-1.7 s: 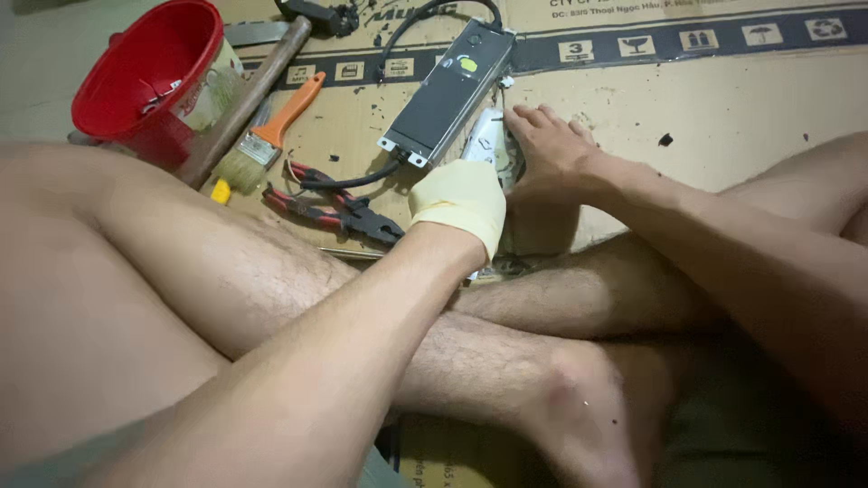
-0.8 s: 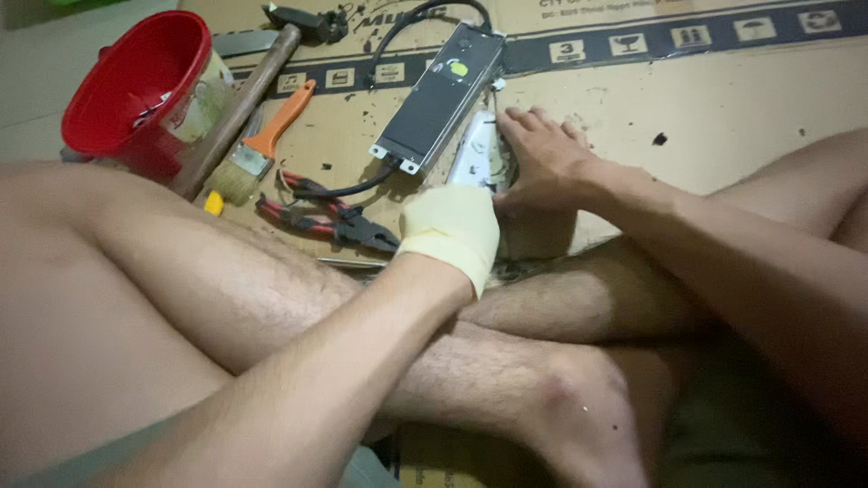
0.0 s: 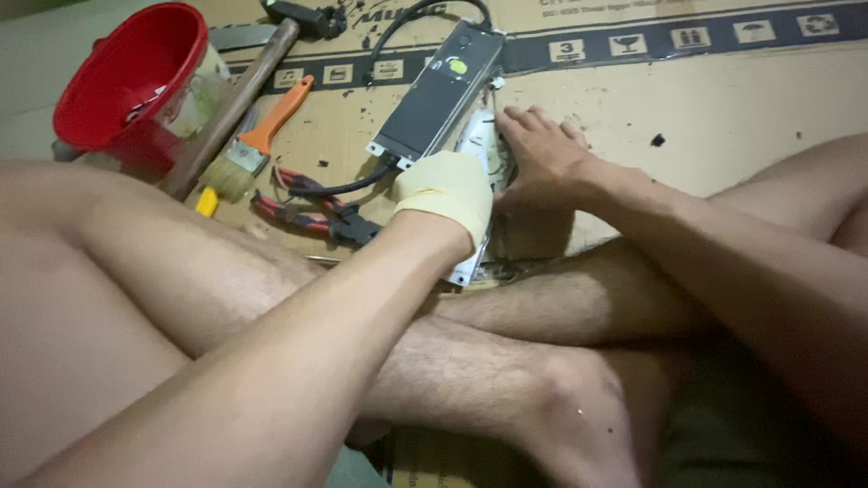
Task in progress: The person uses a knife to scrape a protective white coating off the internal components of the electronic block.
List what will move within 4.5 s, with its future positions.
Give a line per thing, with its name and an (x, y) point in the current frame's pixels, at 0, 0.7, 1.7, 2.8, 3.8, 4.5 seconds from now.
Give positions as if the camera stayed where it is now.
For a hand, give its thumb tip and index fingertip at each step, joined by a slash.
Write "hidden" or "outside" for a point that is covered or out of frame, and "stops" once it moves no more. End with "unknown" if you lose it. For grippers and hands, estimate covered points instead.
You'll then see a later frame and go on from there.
left hand: (472, 192)/(469, 202) (483, 174)/(479, 187) (478, 205)/(480, 217) (472, 216)/(474, 228) (464, 211)/(468, 208) (478, 210)/(481, 217)
right hand: (487, 216)/(497, 116) (495, 215)/(502, 113) (493, 211)/(506, 114) (487, 212)/(511, 118) (491, 169)/(511, 115) (479, 195)/(515, 117)

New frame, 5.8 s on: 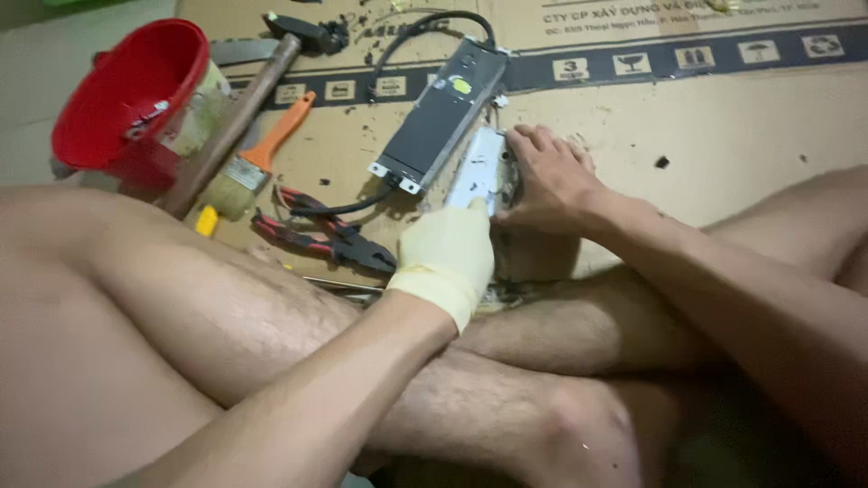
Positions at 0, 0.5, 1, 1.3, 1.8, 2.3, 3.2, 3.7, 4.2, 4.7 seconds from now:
left hand: (469, 231)/(476, 226) (486, 212)/(488, 218) (480, 226)/(483, 241) (490, 210)/(493, 224) (478, 231)/(482, 233) (483, 233)/(484, 234) (498, 231)/(502, 235) (481, 218)/(477, 223) (467, 233)/(469, 240) (484, 232)/(482, 240)
right hand: (487, 232)/(506, 144) (490, 228)/(506, 143) (493, 226)/(506, 139) (501, 228)/(506, 141) (493, 229)/(506, 140) (494, 230)/(504, 142) (496, 220)/(502, 140) (493, 216)/(504, 144) (526, 157)/(530, 140) (488, 237)/(513, 143)

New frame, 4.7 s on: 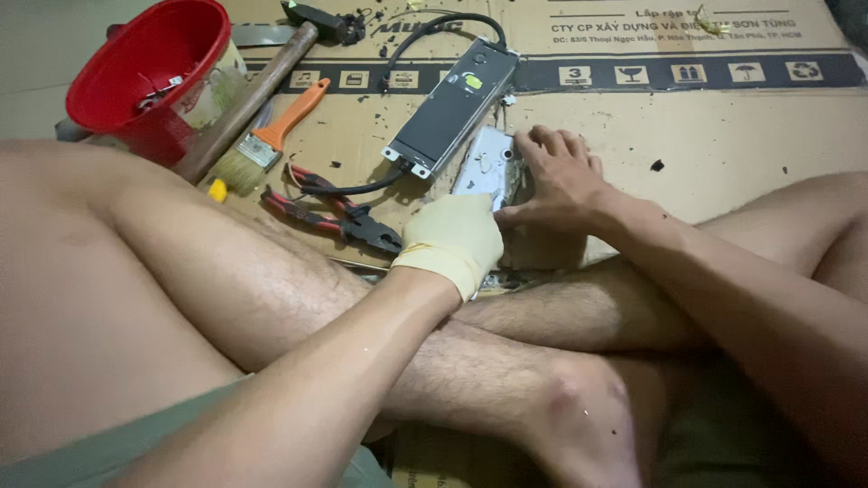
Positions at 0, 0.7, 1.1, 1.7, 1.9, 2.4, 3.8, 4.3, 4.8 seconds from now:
left hand: (488, 218)/(485, 228) (505, 214)/(494, 223) (502, 190)/(489, 204) (497, 217)/(493, 227) (499, 215)/(490, 225) (495, 208)/(487, 221) (503, 222)/(501, 230) (480, 244)/(476, 251) (488, 210)/(482, 221)
right hand: (490, 226)/(518, 138) (500, 224)/(519, 142) (500, 221)/(517, 143) (500, 227)/(514, 143) (498, 220)/(512, 143) (499, 223)/(514, 142) (501, 228)/(513, 143) (493, 247)/(516, 143) (491, 246)/(515, 144)

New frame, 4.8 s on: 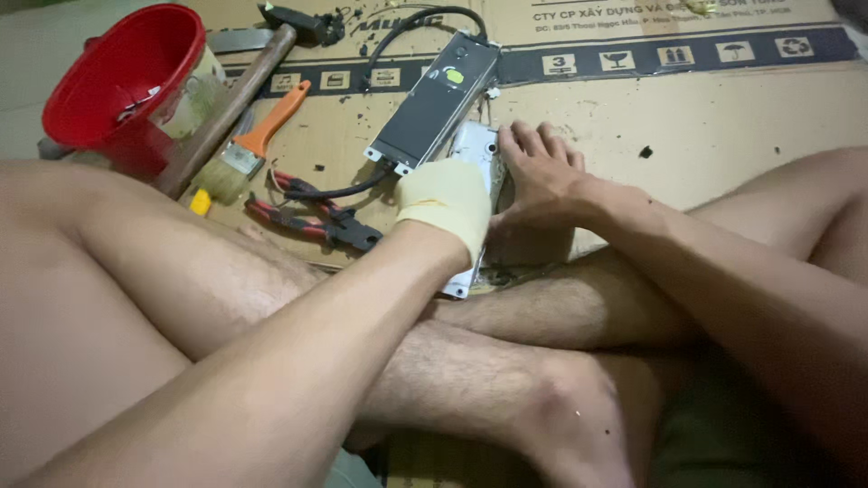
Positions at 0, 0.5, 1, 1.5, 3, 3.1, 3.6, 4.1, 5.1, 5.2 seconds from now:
silver metal cover plate: (465, 209) (468, 215) (490, 204) (515, 181) (564, 179) (573, 191) (565, 208) (565, 217) (565, 195) (567, 199)
orange-handled paintbrush: (251, 142) (251, 142) (251, 142) (251, 142) (278, 68) (276, 52) (441, 137) (431, 119) (385, 104) (404, 99)
wooden-handled scraping knife: hidden (412, 223) (332, 203) (301, 184) (279, 180) stops
left hand: (474, 207)/(470, 218) (437, 189)/(433, 186) (354, 178)/(355, 192) (313, 174)/(305, 172) (283, 102)/(274, 96) (292, 50)/(284, 70) (451, 123)/(445, 141) (437, 97)/(439, 121) (389, 71)/(385, 98) (393, 62)/(395, 84)
right hand: (481, 242)/(501, 138) (496, 181)/(533, 148) (515, 201)/(531, 204) (544, 171)/(548, 179) (580, 153)/(514, 162) (584, 156)/(513, 173) (575, 169)/(513, 207) (570, 172)/(509, 199) (578, 154)/(505, 185) (577, 151)/(506, 184)

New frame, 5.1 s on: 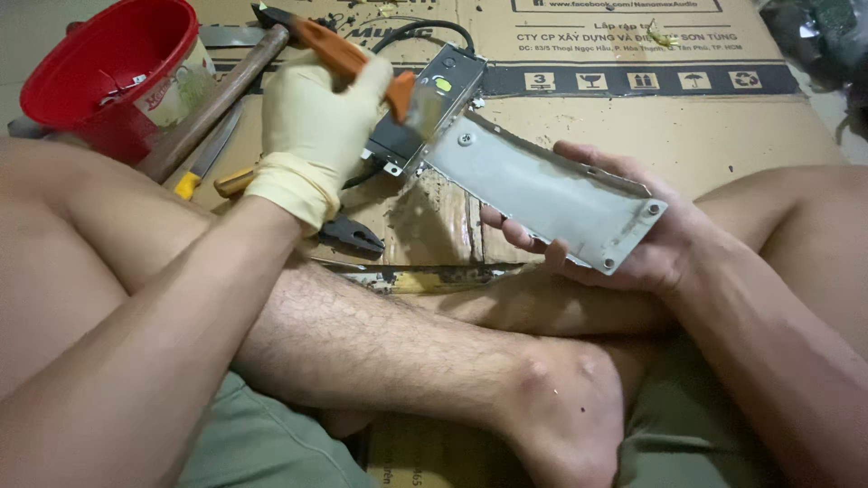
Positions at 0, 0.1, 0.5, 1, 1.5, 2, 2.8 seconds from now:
silver metal cover plate: (545, 194) (547, 197) (549, 179) (548, 180) (532, 223) (525, 214) (678, 106)
orange-handled paintbrush: (391, 87) (410, 81) (353, 67) (358, 86) (471, 184) (439, 144) (446, 157)
left hand: (385, 69)/(379, 94) (390, 59)/(390, 82) (329, 41)/(334, 78) (353, 62)/(357, 103) (463, 140)/(449, 160) (435, 116)/(415, 131) (428, 131)/(430, 159)
right hand: (558, 155)/(490, 183) (557, 153)/(491, 183) (571, 140)/(495, 175) (564, 135)/(505, 180) (530, 187)/(517, 203) (531, 177)/(522, 197) (659, 159)/(690, 123)

